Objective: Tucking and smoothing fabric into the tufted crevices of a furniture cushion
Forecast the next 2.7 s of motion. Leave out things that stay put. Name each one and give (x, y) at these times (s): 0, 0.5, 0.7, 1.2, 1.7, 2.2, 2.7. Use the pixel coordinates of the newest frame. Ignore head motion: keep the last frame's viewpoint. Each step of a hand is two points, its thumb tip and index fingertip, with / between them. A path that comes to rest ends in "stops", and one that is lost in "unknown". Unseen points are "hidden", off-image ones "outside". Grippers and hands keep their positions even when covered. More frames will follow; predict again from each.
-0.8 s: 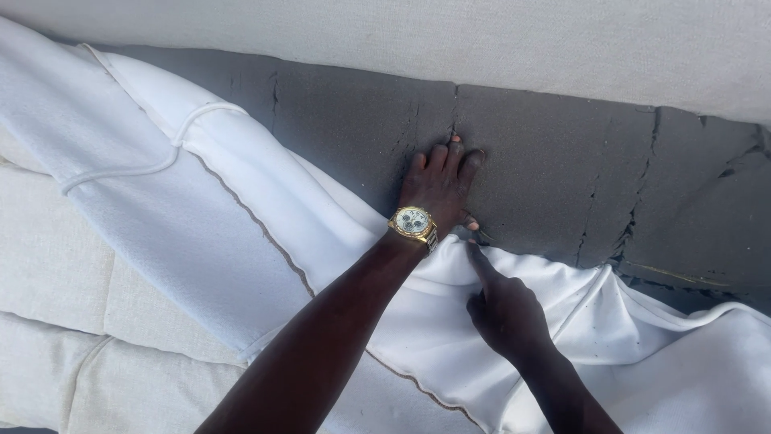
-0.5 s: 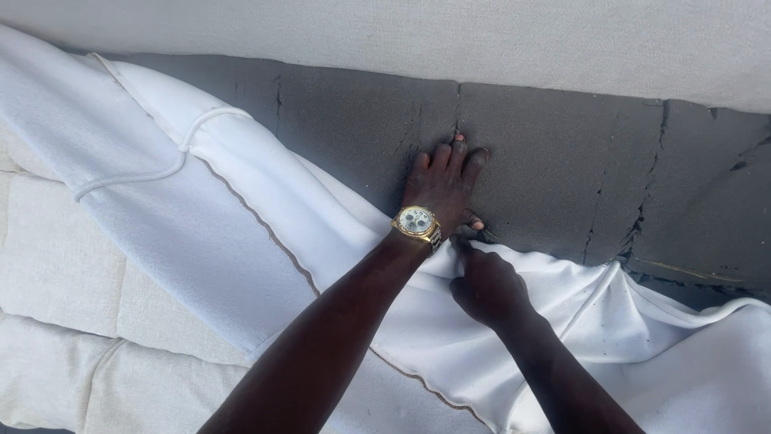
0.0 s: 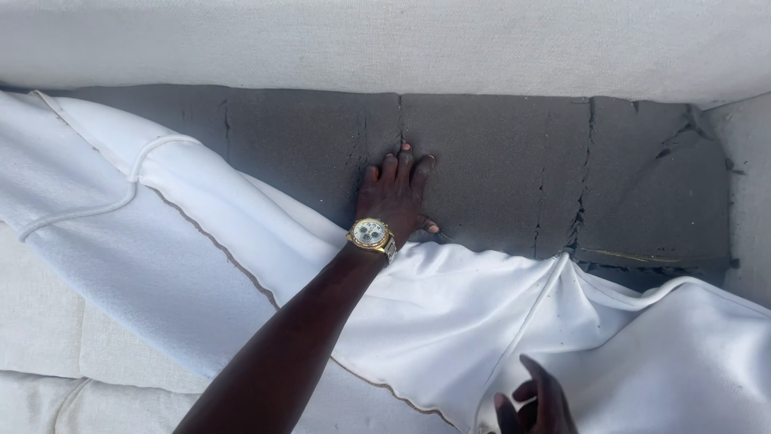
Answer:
white fabric cover with piping: (404, 319) (404, 319) (504, 238) (531, 163) (592, 96) (541, 138) (533, 139)
left hand: (438, 232)/(430, 157) (435, 233)/(430, 157) (474, 207)/(452, 168) (447, 394)/(415, 345) (652, 218)/(623, 220) (573, 303)/(587, 259) (471, 273)/(466, 249)

